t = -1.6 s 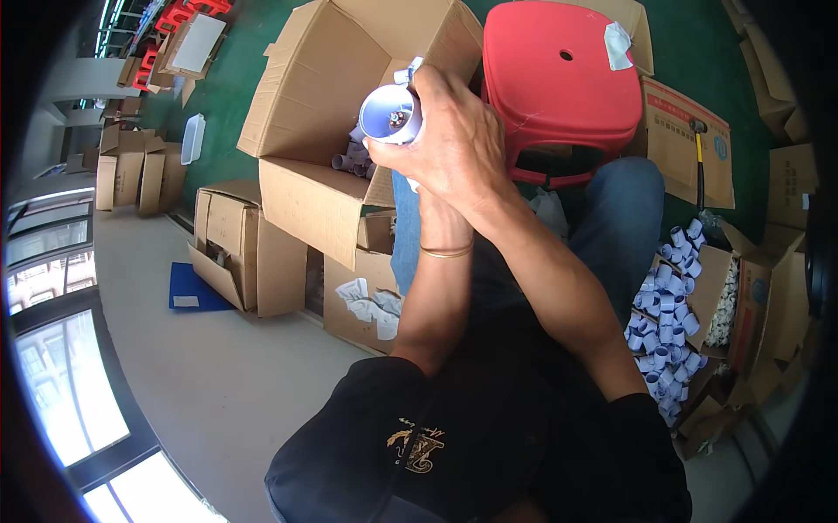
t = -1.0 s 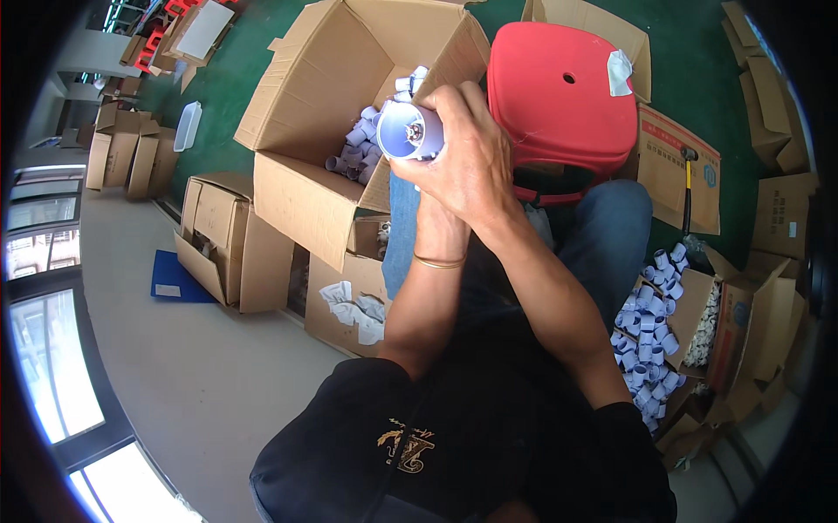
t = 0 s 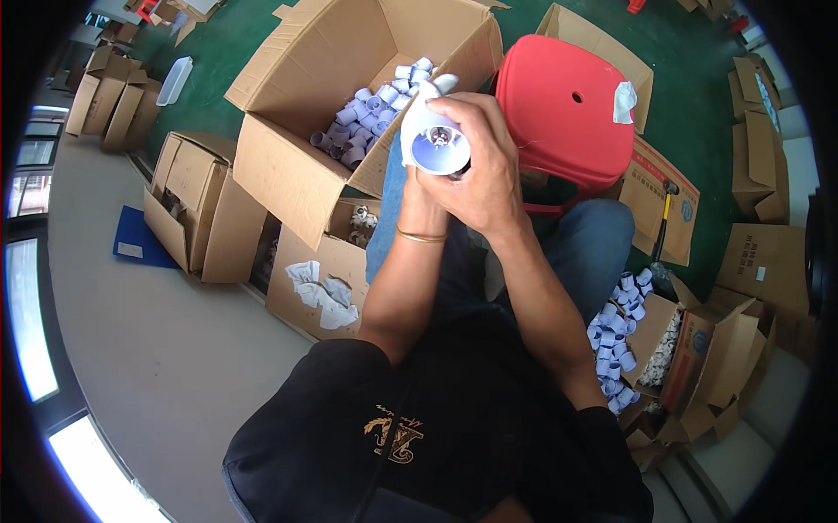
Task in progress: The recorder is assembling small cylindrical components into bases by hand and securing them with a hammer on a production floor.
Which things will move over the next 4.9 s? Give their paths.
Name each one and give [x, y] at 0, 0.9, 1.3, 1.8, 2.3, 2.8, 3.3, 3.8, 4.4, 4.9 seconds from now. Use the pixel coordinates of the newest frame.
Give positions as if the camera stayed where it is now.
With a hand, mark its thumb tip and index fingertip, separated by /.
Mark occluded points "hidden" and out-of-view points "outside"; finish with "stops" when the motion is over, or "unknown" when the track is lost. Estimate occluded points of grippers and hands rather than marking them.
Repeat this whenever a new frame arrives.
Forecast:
lavender cylindrical socket: [441, 146] [413, 142] [422, 123] [384, 59] hidden hidden hidden hidden hidden hidden
lavender cylindrical socket: hidden hidden hidden hidden [498, 389] [498, 389] [494, 381] [505, 390] [611, 112] [582, 95]
thin dark metal rod: hidden hidden [340, 128] [378, 85] [418, 47] hidden hidden hidden [535, 51] [571, 57]
left hand: [421, 116]/[439, 93] [358, 80]/[367, 67] [317, 90]/[336, 76] [262, 110]/[283, 109] outside outside [569, 192]/[574, 202] [474, 6]/[477, 9] [534, 19]/[537, 20] [567, 32]/[564, 31]
right hand: [426, 163]/[433, 107] [398, 155]/[408, 100] [406, 145]/[423, 86] [495, 76]/[518, 39] [540, 400]/[541, 401] [469, 385]/[466, 394] [487, 365]/[476, 381] [509, 387]/[499, 389] [601, 133]/[610, 93] [571, 112]/[589, 83]

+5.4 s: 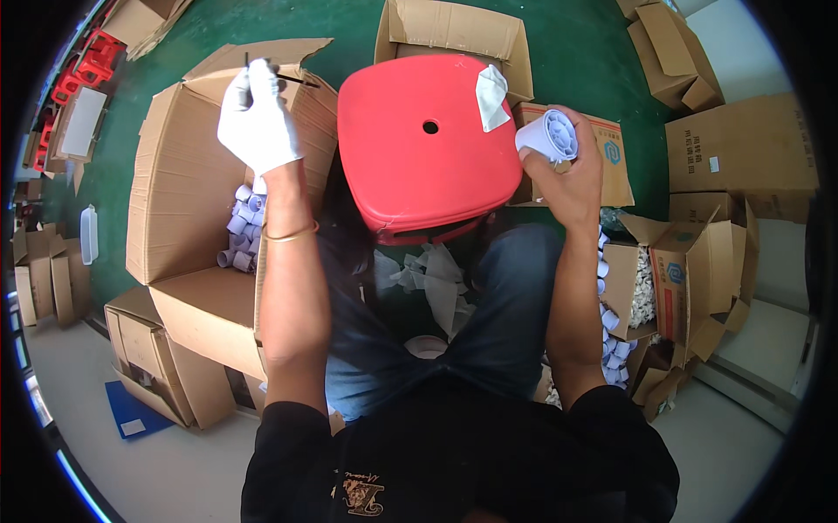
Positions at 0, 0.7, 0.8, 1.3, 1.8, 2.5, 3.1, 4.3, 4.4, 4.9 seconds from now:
lavender cylindrical socket: [547, 137] [356, 66] [353, 66] [272, 79] [355, 89] [366, 88] stops
thin dark metal rod: [278, 75] [365, 100] [363, 98] [264, 71] [363, 74] [383, 78] [379, 80] stops
white cloth: [492, 98] [492, 98] [492, 98] [487, 90] [411, 133] [444, 119] [435, 128] [432, 116] [432, 128] [426, 142]
left hand: [261, 67]/[268, 65] [329, 70]/[346, 53] [325, 69]/[344, 52] [238, 78]/[260, 61] [325, 72]/[337, 68] [341, 76]/[350, 67] stops
right hand: [535, 143]/[560, 105] [377, 79]/[352, 19] [375, 82]/[350, 20] [475, 121]/[484, 90] [429, 191]/[412, 154] [446, 157]/[441, 119] [459, 149]/[445, 125] [452, 125]/[446, 119] [453, 132]/[447, 126] [445, 139]/[444, 136]

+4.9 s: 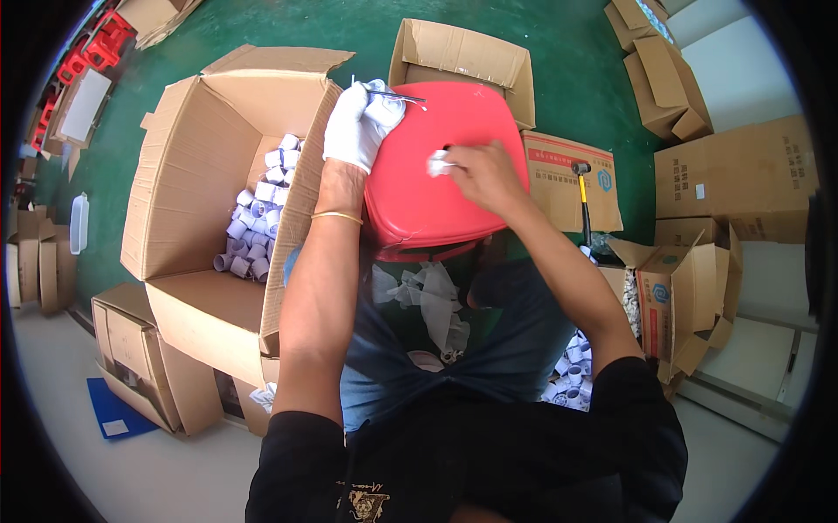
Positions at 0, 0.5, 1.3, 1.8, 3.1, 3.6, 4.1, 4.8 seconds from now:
lavender cylindrical socket: [384, 107] [390, 106] [385, 106] [378, 106] [474, 134] [463, 143] stops
thin dark metal rod: [395, 95] [402, 94] [392, 93] [385, 94] [347, 87] [432, 116] [439, 118] [435, 113]
white cloth: [440, 162] [471, 124] [455, 166] [471, 101] [502, 118] stops
left hand: [362, 92]/[371, 83] [367, 90]/[374, 82] [363, 92]/[370, 84] [357, 87]/[363, 80] [326, 71]/[329, 65] [428, 101]/[418, 92] [440, 110]/[434, 101] [438, 114]/[436, 110]
right hand: [457, 161]/[456, 158] [478, 135]/[475, 125] [467, 174]/[466, 164] [484, 116]/[482, 110] [465, 151]/[477, 120] [457, 168]/[475, 121] [492, 174]/[510, 126] [564, 144]/[588, 120]

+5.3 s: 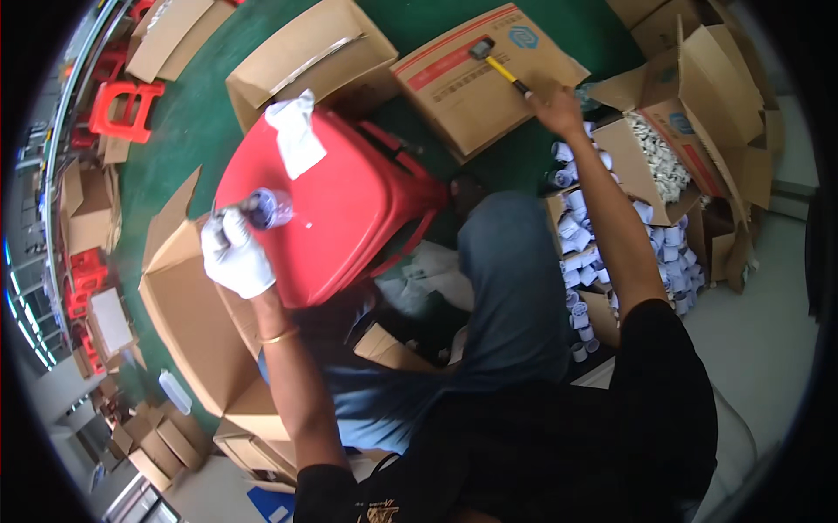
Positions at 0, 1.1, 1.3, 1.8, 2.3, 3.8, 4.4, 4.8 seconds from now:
lavender cylindrical socket: [270, 208] [270, 208] [270, 208] [270, 208] [277, 191] [256, 360] hidden hidden
thin dark metal rod: [236, 208] [263, 163] [271, 162] [271, 149] [254, 185] [190, 385] [177, 338] [181, 359]
yellow and black handled hammer: [507, 75] [315, 222] [232, 240] [128, 327] [279, 270] [476, 105] [583, 136] [583, 136]
left hand: [236, 207]/[246, 204] [271, 177]/[269, 171] [275, 169]/[270, 163] [287, 165]/[281, 162] [260, 174]/[255, 169] [173, 390]/[174, 382] [153, 347]/[163, 332] [154, 372]/[157, 356]
right hand: [533, 92]/[554, 88] [430, 196]/[385, 152] [367, 188]/[319, 153] [315, 205]/[247, 163] [485, 185]/[451, 119] [504, 124]/[503, 120] [493, 122]/[512, 99] [469, 120]/[493, 111]

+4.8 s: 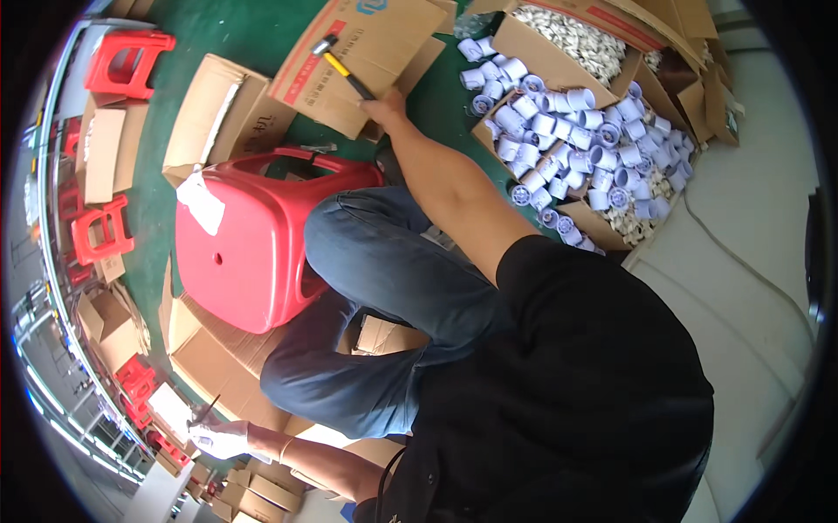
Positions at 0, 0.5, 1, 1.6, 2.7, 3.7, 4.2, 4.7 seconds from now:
thin dark metal rod: [206, 412] [218, 415] [215, 414] [219, 410] [205, 367] hidden hidden hidden
closed cardboard box with red stripe and blue logo: [360, 59] [382, 75] [404, 72] [390, 62] [397, 73] [371, 97] stops
left hand: [189, 429]/[188, 416] [204, 438]/[204, 427] [200, 438]/[200, 425] [202, 433]/[202, 422] [185, 399]/[187, 392] [174, 365]/[177, 352] [152, 352]/[155, 358] [209, 347]/[213, 328]
right hand: [359, 103]/[380, 83] [426, 102]/[429, 87] [478, 89]/[471, 78] [454, 57]/[446, 41] [450, 136]/[455, 124] [591, 217]/[606, 203] [575, 258]/[577, 274] [581, 261]/[589, 278]

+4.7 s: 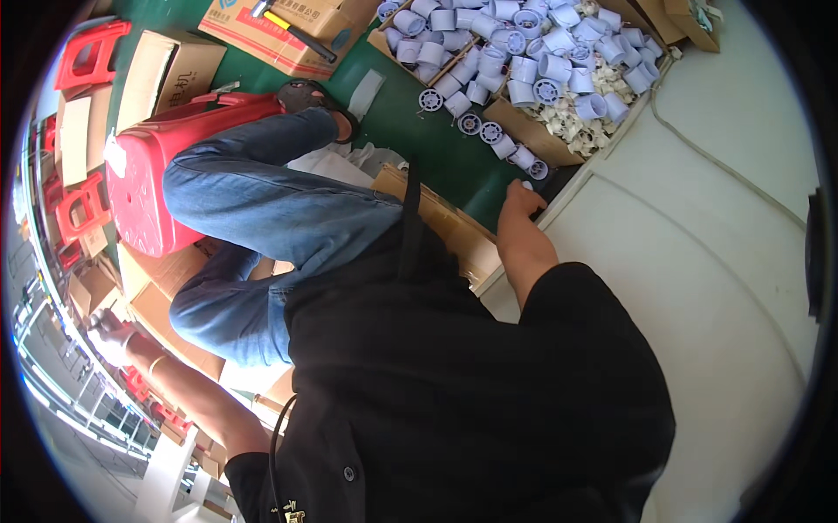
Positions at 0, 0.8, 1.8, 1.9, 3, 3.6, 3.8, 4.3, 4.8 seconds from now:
lavender cylindrical socket: [526, 187] [132, 136] [148, 152] [147, 152] [114, 268] hidden hidden hidden hidden
lavender cylindrical socket: [538, 170] [538, 170] [538, 170] [538, 170] [538, 170] [538, 170] [546, 168] [495, 130] [162, 122]
thin dark metal rod: hidden [117, 198] [127, 169] [125, 168] hidden hidden hidden hidden [122, 223]
left hand: [116, 220]/[122, 204] [106, 208]/[106, 204] [119, 173]/[118, 170] [119, 172]/[117, 169] [101, 275]/[109, 277] [142, 340]/[145, 348] [104, 328]/[102, 325] [83, 265]/[89, 255] [107, 243]/[110, 234]
right hand: [541, 195]/[551, 218] [150, 148]/[121, 126] [161, 157]/[136, 149] [160, 157]/[135, 150] [478, 98]/[479, 79] [537, 199]/[556, 198] [535, 190]/[557, 177] [510, 167]/[528, 135] [183, 129]/[142, 118]

